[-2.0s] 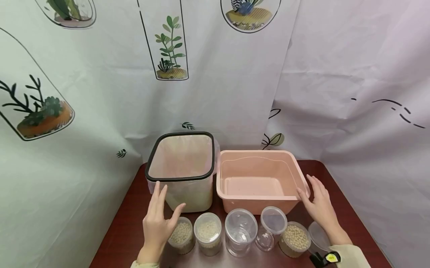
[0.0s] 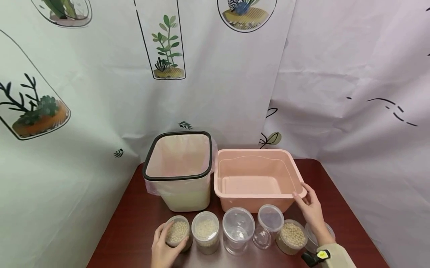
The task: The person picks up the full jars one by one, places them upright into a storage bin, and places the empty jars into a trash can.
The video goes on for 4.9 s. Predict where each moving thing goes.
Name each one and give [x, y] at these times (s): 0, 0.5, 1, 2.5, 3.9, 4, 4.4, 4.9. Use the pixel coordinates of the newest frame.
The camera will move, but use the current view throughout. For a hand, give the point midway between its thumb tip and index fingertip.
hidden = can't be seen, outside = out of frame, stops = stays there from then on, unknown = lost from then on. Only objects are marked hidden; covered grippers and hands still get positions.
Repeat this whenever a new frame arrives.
short clear jar of pale beans: [179, 233] [171, 226] [169, 219] [222, 186] [237, 176] [237, 177] [240, 181] [237, 190]
left hand: [175, 233] [166, 226] [163, 218] [220, 186] [238, 173] [238, 174] [240, 183] [238, 190]

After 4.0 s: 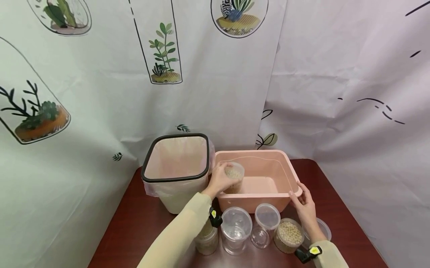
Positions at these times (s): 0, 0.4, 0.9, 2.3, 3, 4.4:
short clear jar of pale beans: [234, 177] [237, 181] [235, 190] [230, 190] stops
left hand: [234, 175] [237, 183] [236, 190] [231, 183] [225, 198] [206, 228]

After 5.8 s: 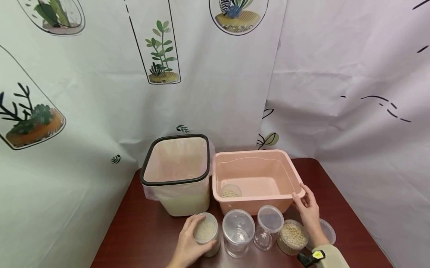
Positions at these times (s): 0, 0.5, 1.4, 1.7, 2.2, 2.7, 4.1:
clear jar of white rice: [207, 234] [204, 224] [204, 209] [205, 204] [210, 194] [222, 185] [247, 175]
left hand: [208, 231] [204, 224] [202, 209] [203, 203] [209, 194] [220, 184] [247, 173]

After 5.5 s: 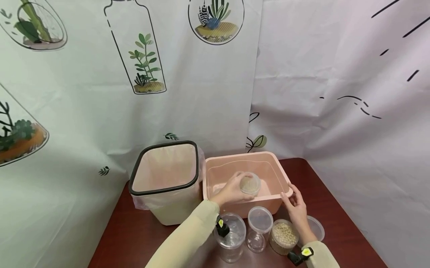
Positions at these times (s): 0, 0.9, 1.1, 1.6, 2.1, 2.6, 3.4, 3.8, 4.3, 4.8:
left hand: [252, 189] [247, 186] [247, 183] [242, 184] [244, 186] [250, 189] [279, 201] [297, 213] [313, 231] [310, 237]
right hand: [285, 191] [286, 190] [286, 191] [285, 191] [285, 191] [285, 190] [299, 191] [315, 192] [328, 201] [333, 203]

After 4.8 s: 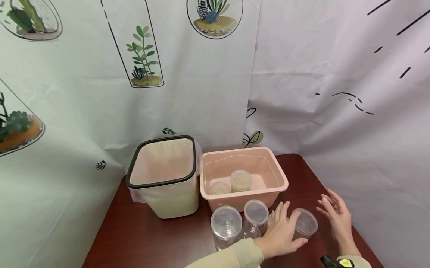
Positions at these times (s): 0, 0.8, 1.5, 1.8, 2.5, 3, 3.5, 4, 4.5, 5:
short clear jar of soybeans: [272, 221] [272, 221] [285, 223] [285, 222] [289, 214] [291, 202] [285, 180] [271, 167] [271, 169] [270, 174]
left hand: [304, 230] [292, 229] [287, 229] [286, 226] [293, 215] [296, 202] [290, 178] [274, 166] [273, 168] [272, 173]
right hand: [327, 197] [332, 199] [331, 199] [331, 198] [323, 192] [318, 185] [309, 182] [294, 180] [284, 181] [282, 182]

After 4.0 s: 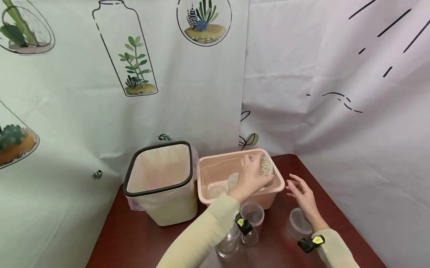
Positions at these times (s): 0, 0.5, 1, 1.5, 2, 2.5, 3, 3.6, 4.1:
short clear jar of soybeans: [263, 167] [264, 170] [264, 175] [265, 178] [265, 178] [263, 180] [259, 184] stops
left hand: [268, 167] [268, 168] [268, 174] [268, 179] [268, 181] [265, 181] [265, 175] [259, 169] [248, 168]
right hand: [289, 180] [280, 182] [277, 183] [277, 183] [277, 184] [277, 184] [278, 184] [279, 184] [285, 182]

